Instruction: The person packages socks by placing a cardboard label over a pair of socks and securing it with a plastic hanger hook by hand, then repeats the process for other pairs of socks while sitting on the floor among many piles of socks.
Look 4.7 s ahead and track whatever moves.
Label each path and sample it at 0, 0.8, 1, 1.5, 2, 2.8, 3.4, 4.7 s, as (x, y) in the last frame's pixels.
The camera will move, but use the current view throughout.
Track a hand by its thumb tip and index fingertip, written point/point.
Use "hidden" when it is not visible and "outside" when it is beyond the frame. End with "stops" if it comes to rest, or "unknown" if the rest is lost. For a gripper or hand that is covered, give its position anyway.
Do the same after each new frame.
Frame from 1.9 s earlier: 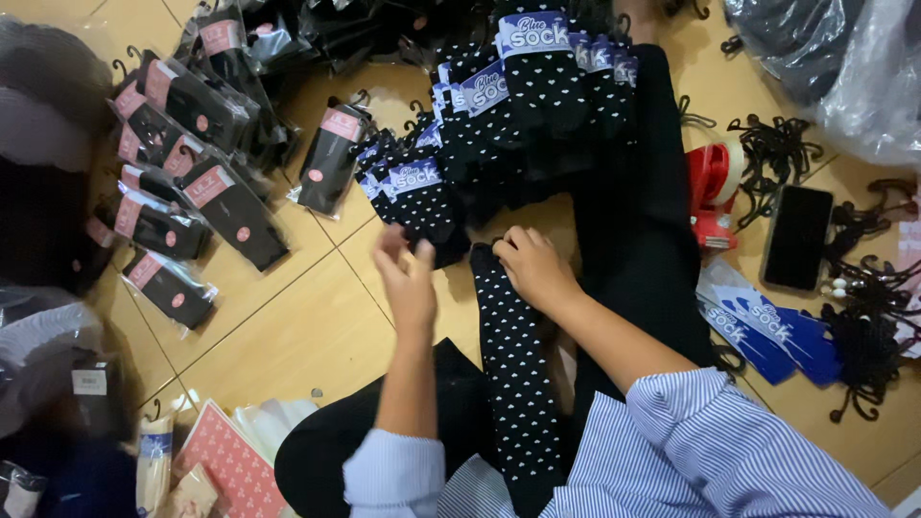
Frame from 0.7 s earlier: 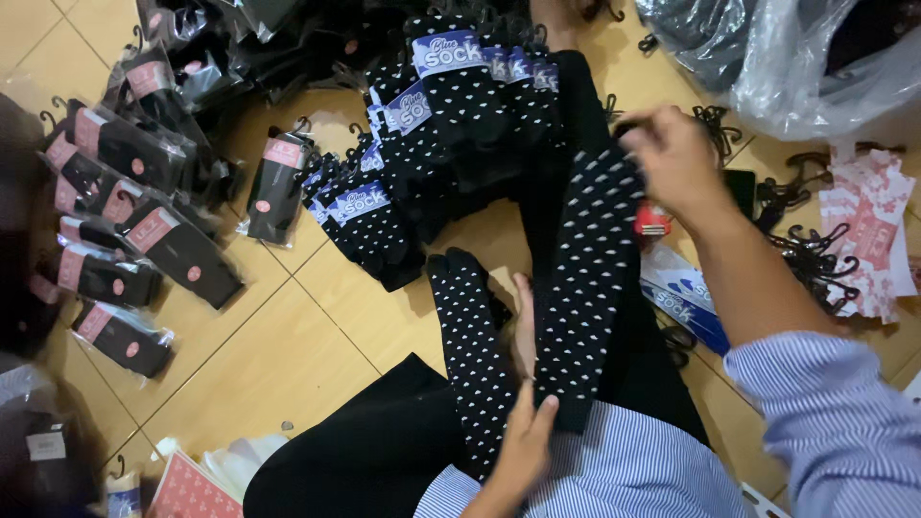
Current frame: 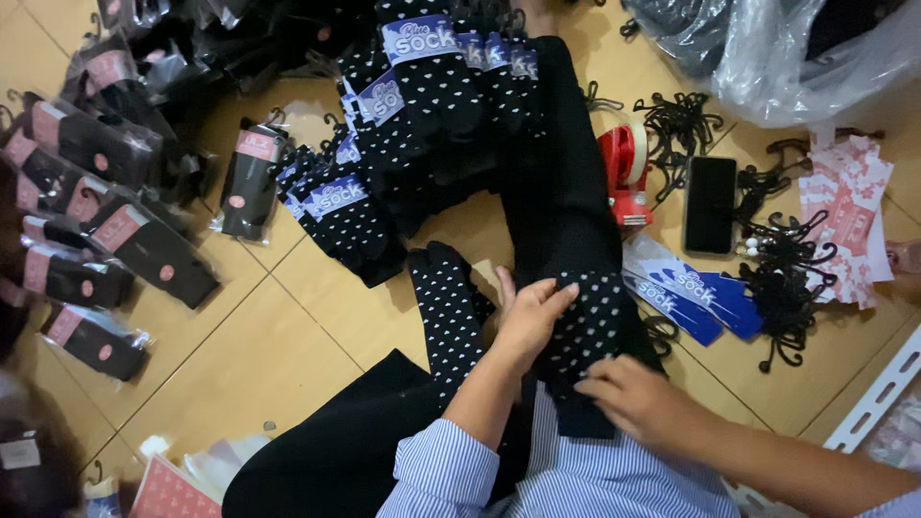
black heart-patterned sock pair: (587, 342) (598, 348) (608, 355) (608, 363) (585, 355) (589, 366) (583, 355) (579, 353)
blue cardboard sock label: hidden hidden hidden hidden (694, 284) (579, 324) (580, 317) (570, 327)
black plastic hanger hook: hidden hidden (670, 187) (615, 281) (575, 269) hidden hidden hidden
left hand: (569, 289)/(547, 280) (599, 315)/(580, 308) (612, 323)/(592, 297) (606, 329)/(600, 306) (563, 293)/(562, 293) (578, 345)/(548, 304) (559, 314)/(499, 271) (558, 328)/(554, 308)
right hand: (605, 399)/(582, 384) (704, 148)/(695, 144) (674, 188)/(666, 176) (660, 274)/(624, 284) (701, 301)/(719, 283) (595, 346)/(597, 290) (611, 317)/(639, 287) (623, 267)/(631, 247)

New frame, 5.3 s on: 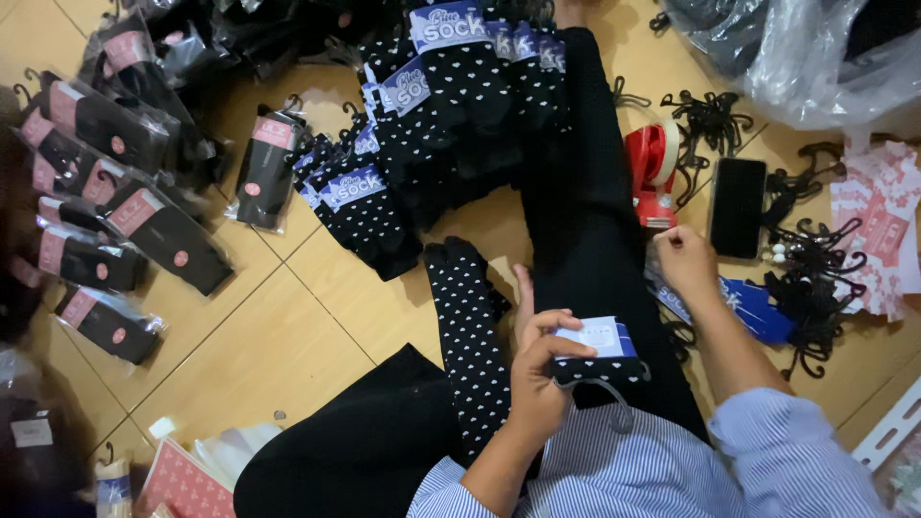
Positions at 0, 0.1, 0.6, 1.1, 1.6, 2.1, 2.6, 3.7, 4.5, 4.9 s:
black heart-patterned sock pair: (602, 366) (600, 364) (499, 341) (362, 194) stops
black heart-patterned sock pair: (472, 348) (472, 348) (472, 348) (478, 358) (591, 272) (611, 330) (609, 343) (625, 359) (606, 358) (605, 360)
blue cardboard sock label: (594, 338) (593, 336) (498, 333) (334, 141) stops
black plastic hanger hook: (607, 400) (609, 399) (440, 229) (321, 108) stops
black plastic hanger hook: hidden hidden hidden hidden hidden hidden hidden (625, 275) (600, 269) (601, 267)
left hand: (591, 365)/(588, 353) (594, 364)/(592, 356) (474, 351)/(459, 321) (388, 259)/(344, 236) (562, 396)/(562, 391) (592, 348)/(583, 329) (586, 295)/(572, 294) (620, 324)/(610, 290) (596, 303)/(529, 263) (604, 320)/(558, 274)
right hand: (658, 236)/(654, 240) (646, 244)/(636, 250) (550, 311)/(533, 290) (465, 248)/(463, 239) (626, 132)/(630, 102) (649, 278)/(633, 263) (686, 203)/(691, 199) (641, 272)/(614, 275) (734, 296)/(749, 270) (739, 259)/(728, 245)

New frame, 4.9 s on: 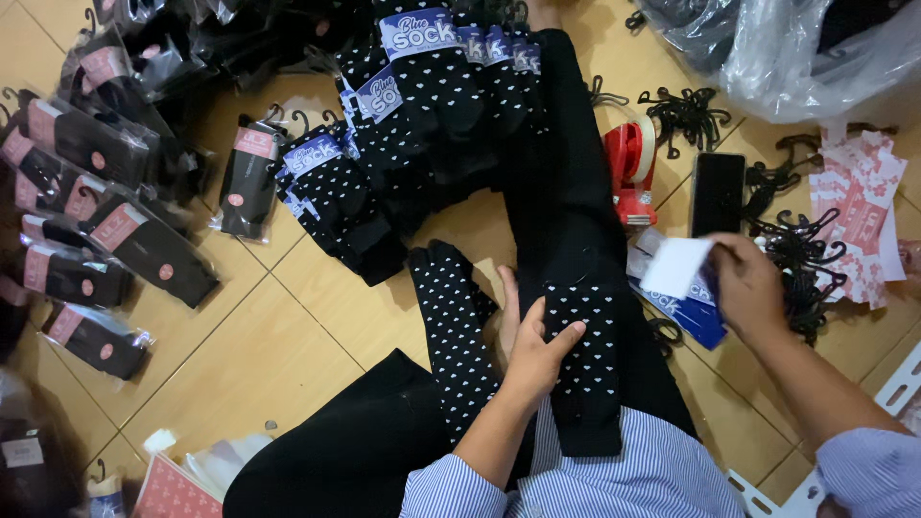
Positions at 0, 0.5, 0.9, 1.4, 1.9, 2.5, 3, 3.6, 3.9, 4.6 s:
black heart-patterned sock pair: (584, 363) (586, 368) (586, 351) (588, 341) (577, 352) (571, 359) (530, 360) (348, 205) stops
black heart-patterned sock pair: (456, 345) (456, 345) (456, 345) (456, 345) (456, 345) (456, 345) (456, 345) (458, 363) (455, 367) (562, 283)
blue cardboard sock label: (688, 268) (581, 326) (562, 317) (564, 302) (566, 323) (562, 334) (521, 340) (325, 163) stops
black plastic hanger hook: (578, 270) hidden hidden hidden hidden (581, 390) (536, 392) (305, 122) stops
left hand: (582, 323)/(538, 278) (573, 332)/(500, 278) (555, 312)/(529, 274) (503, 325)/(488, 319) (552, 323)/(548, 302) (560, 365)/(559, 350) (509, 356)/(505, 339) (366, 259)/(326, 245) (436, 336)/(405, 308) (536, 399)/(534, 377)
right hand: (715, 257)/(704, 244) (597, 322)/(602, 271) (581, 317)/(614, 266) (594, 306)/(627, 253) (604, 286)/(606, 254) (636, 238)/(633, 244) (563, 327)/(536, 287) (439, 255)/(434, 241) (447, 280)/(433, 265) (586, 152)/(580, 138)

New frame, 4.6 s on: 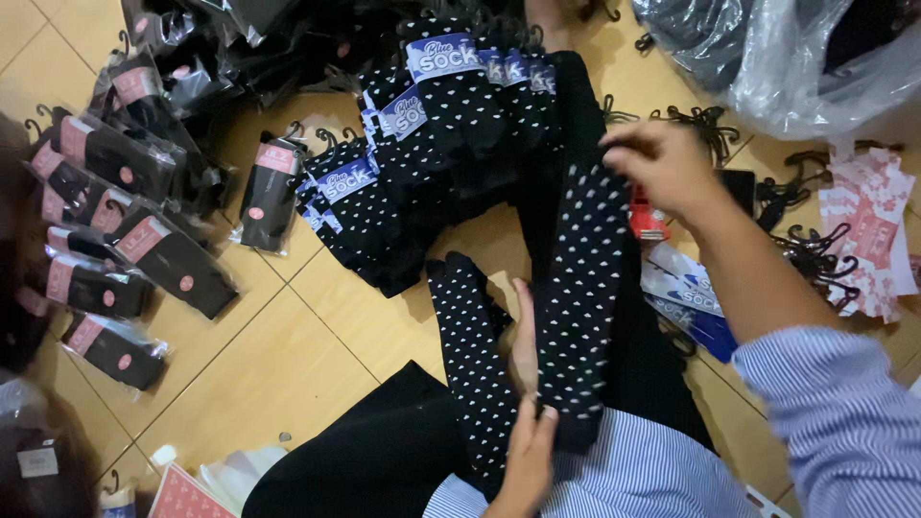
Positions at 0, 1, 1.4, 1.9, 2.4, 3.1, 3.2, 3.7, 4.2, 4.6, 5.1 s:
black heart-patterned sock pair: (584, 295) (631, 334) (635, 319) (639, 341) (637, 361) (634, 366) (636, 363) (651, 369) (636, 370) (634, 369) (637, 382)
black plastic hanger hook: hidden hidden hidden hidden (685, 239) (684, 239) (686, 238) (625, 289) (626, 291) (601, 288) (603, 294)
left hand: (554, 411)/(550, 389) (588, 307)/(571, 308) (602, 309)/(560, 282) (613, 320)/(594, 306) (611, 320)/(593, 301) (614, 320)/(589, 297) (615, 320)/(593, 297) (636, 333)/(617, 313) (617, 331)/(604, 311) (593, 316)/(581, 316) (598, 337)/(568, 290)
right hand: (603, 168)/(597, 155) (688, 202)/(674, 195) (670, 177)/(668, 169) (722, 194)/(729, 201) (705, 252)/(703, 246) (690, 247)/(697, 242) (703, 237)/(700, 233) (626, 282)/(611, 290) (701, 272)/(695, 262) (702, 321)/(728, 298) (717, 319)/(729, 314)

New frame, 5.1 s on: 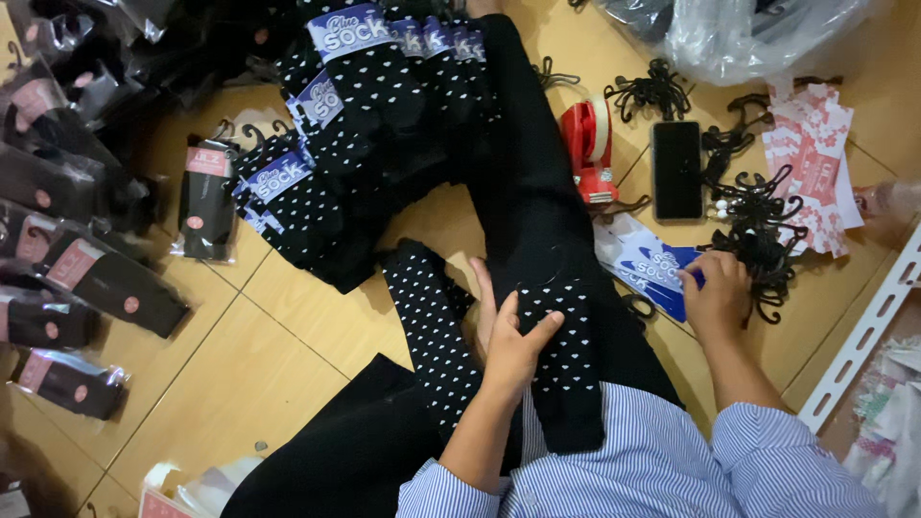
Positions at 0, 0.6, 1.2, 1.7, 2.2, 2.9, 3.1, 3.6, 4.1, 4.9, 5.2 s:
black heart-patterned sock pair: (563, 358) (566, 364) (552, 343) (564, 327) (552, 344) (536, 357) (540, 358) (304, 229) (314, 212) stops
black heart-patterned sock pair: (433, 341) (433, 341) (433, 341) (433, 341) (433, 341) (433, 341) (433, 341) (450, 355) (460, 330) (563, 320) (562, 332)
blue cardboard sock label: (659, 265) (556, 321) (520, 315) (529, 293) (534, 315) (521, 338) (528, 340) (280, 198) (285, 170) stops
black plastic hanger hook: (553, 265) hidden hidden hidden hidden (570, 394) (576, 400) (403, 247) (267, 126) stops
left hand: (550, 310)/(519, 265) (564, 338)/(528, 283) (523, 305)/(480, 292) (469, 330)/(454, 322) (521, 313)/(466, 267) (525, 362)/(523, 354) (518, 357)/(525, 357) (284, 228)/(193, 217) (477, 363)/(431, 324) (518, 271)/(485, 270) (530, 280)/(532, 272)
right hand: (678, 273)/(689, 267) (568, 321)/(584, 280) (534, 309)/(563, 261) (558, 292)/(592, 241) (568, 278)/(573, 250) (592, 221)/(583, 226) (542, 315)/(507, 259) (406, 253)/(404, 233) (463, 252)/(458, 229) (577, 355)/(560, 348) (607, 277)/(603, 268)

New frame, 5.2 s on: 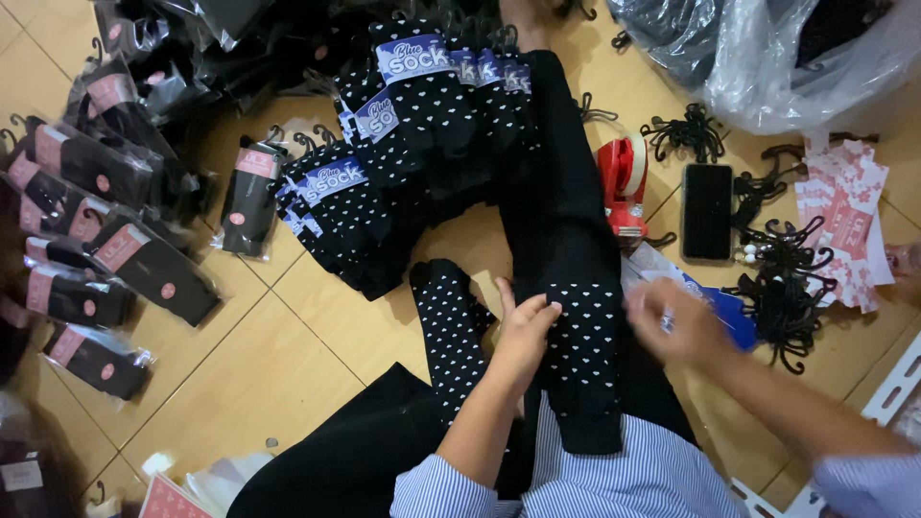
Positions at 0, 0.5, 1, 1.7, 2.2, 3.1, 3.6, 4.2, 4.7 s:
black heart-patterned sock pair: (583, 360) (589, 361) (603, 366) (585, 369) (587, 375) (581, 355) (576, 358) (563, 371) (540, 386)
blue cardboard sock label: hidden hidden hidden (684, 289) (584, 333) (547, 327) (566, 332) (552, 348) (539, 369)
black plastic hanger hook: (655, 240) (651, 235) (592, 285) (573, 280) (579, 281) hidden hidden (578, 403) (576, 431)
left hand: (556, 305)/(557, 298) (586, 318)/(557, 301) (610, 329)/(593, 305) (561, 302)/(549, 301) (585, 349)/(522, 291) (533, 326)/(521, 292) (554, 336)/(542, 300) (556, 375)/(550, 357) (544, 390)/(541, 380)
right hand: (633, 310)/(629, 301) (658, 216)/(660, 204) (598, 276)/(576, 280) (707, 299)/(718, 284) (601, 323)/(598, 287) (570, 320)/(601, 263) (573, 338)/(596, 294) (637, 239)/(637, 248) (558, 347)/(529, 294)

